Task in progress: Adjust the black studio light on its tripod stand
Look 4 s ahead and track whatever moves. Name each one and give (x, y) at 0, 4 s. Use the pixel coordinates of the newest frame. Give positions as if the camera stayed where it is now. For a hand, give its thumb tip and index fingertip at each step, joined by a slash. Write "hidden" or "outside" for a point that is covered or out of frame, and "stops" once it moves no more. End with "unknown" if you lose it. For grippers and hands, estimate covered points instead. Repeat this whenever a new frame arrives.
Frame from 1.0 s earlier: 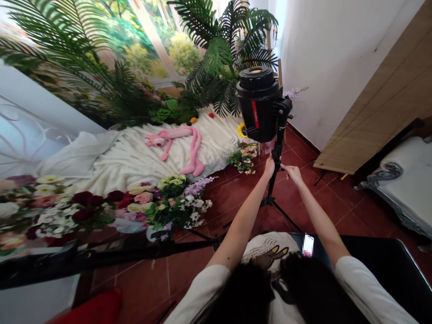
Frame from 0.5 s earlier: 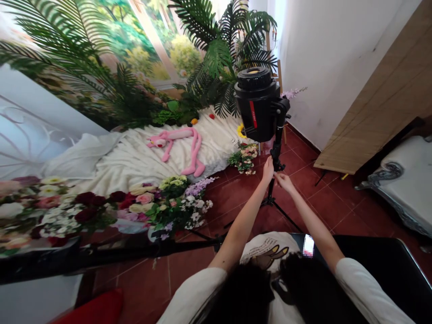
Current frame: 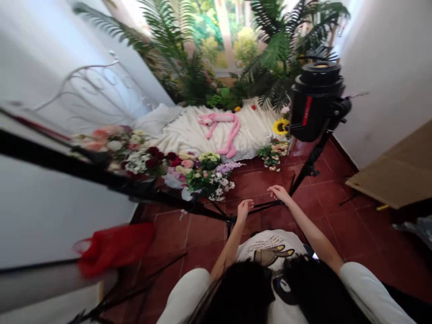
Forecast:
black dome reflector lamp on tripod stand: (138, 191) (152, 170)
left hand: (249, 198)/(252, 201) (173, 205)/(189, 200)
right hand: (269, 187)/(268, 191) (191, 189)/(197, 195)

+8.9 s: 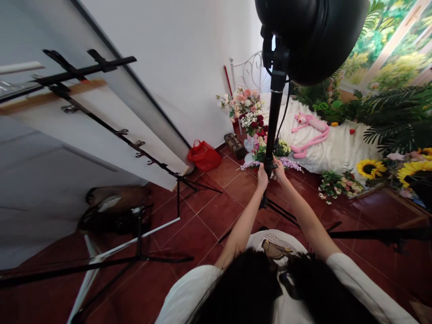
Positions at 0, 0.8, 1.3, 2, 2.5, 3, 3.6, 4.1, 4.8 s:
black studio light with red stripe on tripod stand: (424, 189) (424, 189) (424, 189) outside outside outside outside outside outside
black dome reflector lamp on tripod stand: (273, 126) (275, 155) stops
left hand: (261, 162)/(269, 166) (268, 189)/(265, 184) (326, 205)/(328, 209) (397, 237)/(401, 235) (394, 237)/(399, 234) (394, 227)/(398, 231) (400, 234)/(398, 227) (407, 231)/(401, 235) (409, 231)/(402, 236)
right hand: (273, 157)/(275, 164) (293, 181)/(294, 180) (339, 212)/(341, 212) (400, 249)/(393, 242) (391, 244)/(398, 247) (398, 232)/(422, 238) (412, 212)/(420, 226) outside (402, 252)/(413, 252)

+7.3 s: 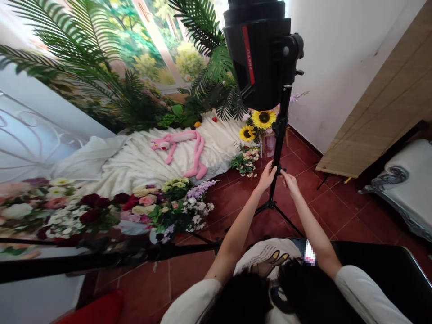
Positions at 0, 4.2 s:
black dome reflector lamp on tripod stand: (108, 261) (32, 238)
left hand: (276, 166)/(275, 162) (160, 241)/(156, 248)

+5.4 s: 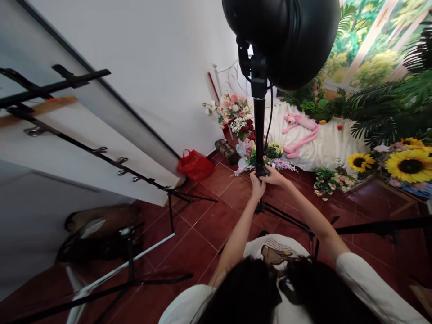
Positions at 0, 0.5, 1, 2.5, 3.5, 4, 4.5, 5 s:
black dome reflector lamp on tripod stand: (259, 126) (263, 118) (262, 117) (259, 122) (260, 126) stops
left hand: (265, 177)/(259, 172) (267, 178)/(259, 172) (261, 170)/(263, 170) stops
right hand: (260, 176)/(259, 170) (247, 168)/(251, 170) unknown

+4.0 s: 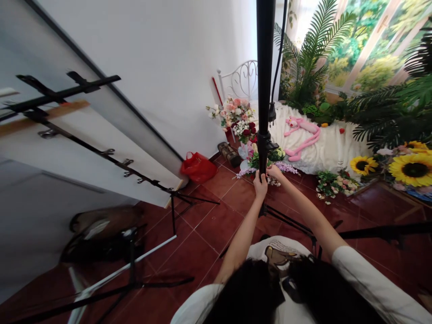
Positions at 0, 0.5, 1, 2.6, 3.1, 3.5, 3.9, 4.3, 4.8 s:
left hand: (263, 173)/(266, 175) (263, 173)/(266, 174) (263, 173)/(266, 172) (263, 174)/(266, 173) (264, 178)/(263, 173) (279, 199)/(273, 194) (351, 210)/(347, 214) (410, 223)/(409, 228) (415, 226)/(408, 233)

